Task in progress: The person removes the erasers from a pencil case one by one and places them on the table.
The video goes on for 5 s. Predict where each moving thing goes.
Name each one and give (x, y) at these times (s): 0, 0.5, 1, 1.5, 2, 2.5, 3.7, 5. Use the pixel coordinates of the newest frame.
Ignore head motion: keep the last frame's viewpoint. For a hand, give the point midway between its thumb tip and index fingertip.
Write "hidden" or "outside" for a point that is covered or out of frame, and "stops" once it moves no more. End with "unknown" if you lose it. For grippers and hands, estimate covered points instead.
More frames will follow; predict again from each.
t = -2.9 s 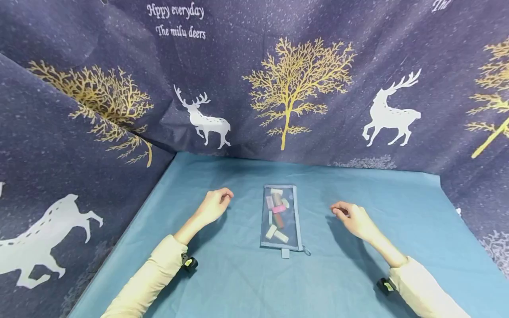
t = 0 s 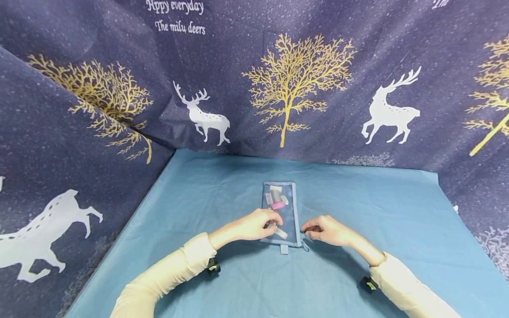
left hand: (278, 228) (285, 238) (287, 240) (292, 244) (294, 243) (297, 242) (290, 246) (293, 239)
right hand: (304, 234) (304, 241) (305, 247) (303, 242) (304, 240) (304, 239) (303, 234) (302, 225)

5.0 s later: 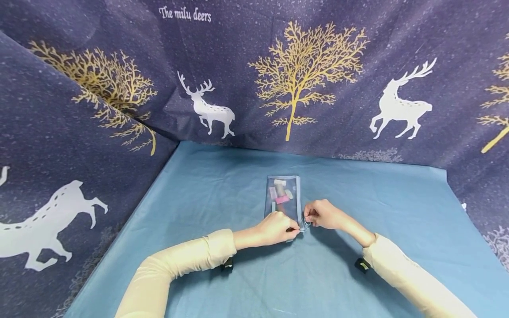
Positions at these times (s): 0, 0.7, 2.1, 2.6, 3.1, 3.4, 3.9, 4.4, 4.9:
right hand: (307, 221) (307, 216) (310, 215) (307, 213) (306, 209) (304, 205) (305, 198) (306, 190) (308, 182)

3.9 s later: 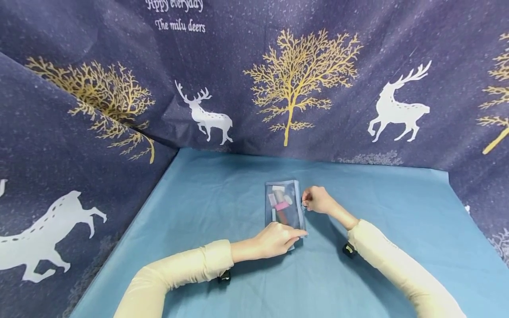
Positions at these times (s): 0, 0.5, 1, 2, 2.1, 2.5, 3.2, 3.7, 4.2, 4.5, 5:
left hand: (302, 238) (303, 239) (304, 241) (307, 245) (307, 245) (306, 247) (307, 248) (305, 240) (303, 226) (302, 220) (309, 223)
right hand: (304, 203) (305, 194) (306, 187) (311, 185) (312, 185) (310, 184) (311, 186) (311, 188) (312, 193) (312, 199) (313, 208)

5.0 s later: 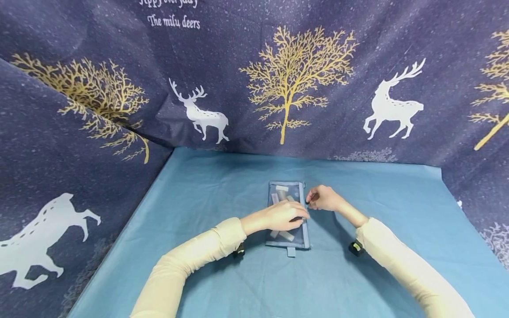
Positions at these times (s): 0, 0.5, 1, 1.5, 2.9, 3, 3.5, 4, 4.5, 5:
left hand: (306, 221) (308, 224) (307, 224) (305, 218) (285, 205) stops
right hand: (310, 206) (308, 210) (307, 211) (305, 215) (305, 217) (305, 217) (305, 217) (302, 213) (296, 202) (293, 204)

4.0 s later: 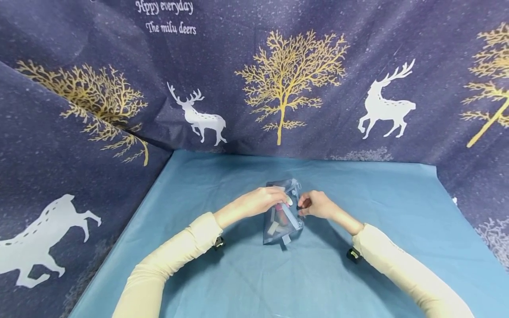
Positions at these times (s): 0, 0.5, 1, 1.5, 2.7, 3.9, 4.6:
pale green eraser: (289, 201) (289, 201) (289, 201) (289, 202) (292, 205) (296, 204) (303, 203)
right hand: (299, 212) (293, 201) (290, 203) (288, 204) (293, 210) (299, 207) (305, 206)

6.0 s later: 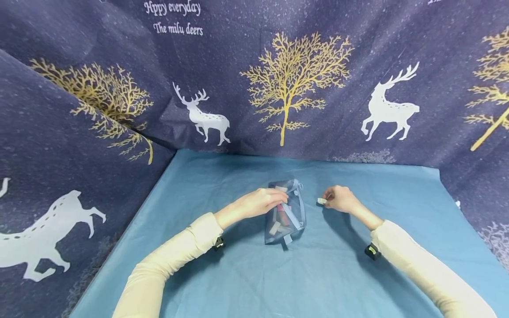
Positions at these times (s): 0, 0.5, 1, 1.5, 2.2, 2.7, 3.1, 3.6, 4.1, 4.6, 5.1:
right hand: (324, 203) (328, 202) (328, 203) (324, 199) (312, 194) (304, 197) (299, 200) (293, 204) (290, 207) stops

